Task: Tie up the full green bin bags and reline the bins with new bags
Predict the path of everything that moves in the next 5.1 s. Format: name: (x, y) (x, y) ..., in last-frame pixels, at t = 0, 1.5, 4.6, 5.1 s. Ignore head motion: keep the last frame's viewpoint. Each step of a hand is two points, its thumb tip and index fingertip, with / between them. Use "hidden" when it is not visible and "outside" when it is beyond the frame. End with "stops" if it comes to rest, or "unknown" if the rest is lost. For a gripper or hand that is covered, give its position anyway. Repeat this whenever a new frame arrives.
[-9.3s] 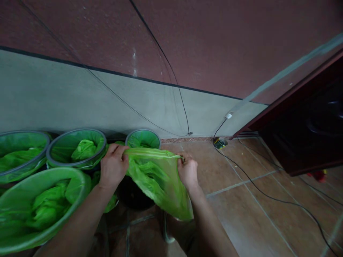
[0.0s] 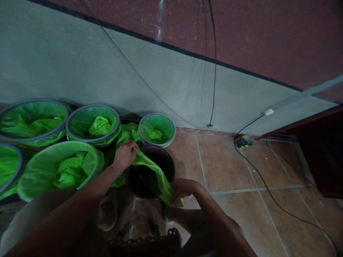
green plastic bin bag: (156, 176) (153, 176) (151, 182) (149, 183)
dark round bin: (150, 173) (150, 173) (151, 189) (149, 191)
left hand: (132, 149)/(138, 149) (123, 157)/(125, 157) (133, 202)/(132, 201) unknown
right hand: (172, 202)/(171, 197) (182, 172)/(181, 172) unknown

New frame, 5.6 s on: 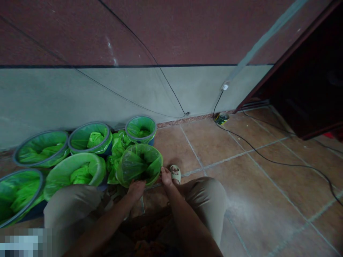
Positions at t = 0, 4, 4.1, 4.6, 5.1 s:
green plastic bin bag: (140, 164) (148, 165) (149, 163) (151, 164) (152, 167)
dark round bin: (141, 166) (148, 165) (149, 163) (149, 162) (151, 166)
left hand: (143, 188)/(147, 184) (140, 146)/(141, 144) (141, 145)/(140, 139) (151, 151)/(148, 153) (151, 161)/(151, 162)
right hand: (162, 166)/(160, 169) (153, 144)/(153, 145) (159, 144)/(159, 146) (161, 139)/(160, 139) (156, 146)/(155, 146)

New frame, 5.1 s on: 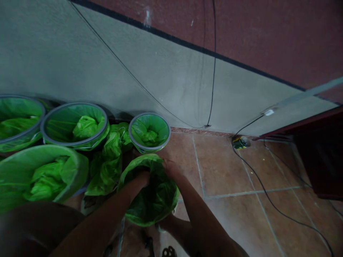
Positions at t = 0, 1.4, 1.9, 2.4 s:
left hand: (151, 181)/(151, 182) (154, 176)/(147, 172) (154, 169)/(154, 173) (155, 177)/(153, 177)
right hand: (163, 164)/(162, 162) (175, 163)/(176, 158) (166, 161)/(163, 162) (168, 161)/(165, 155)

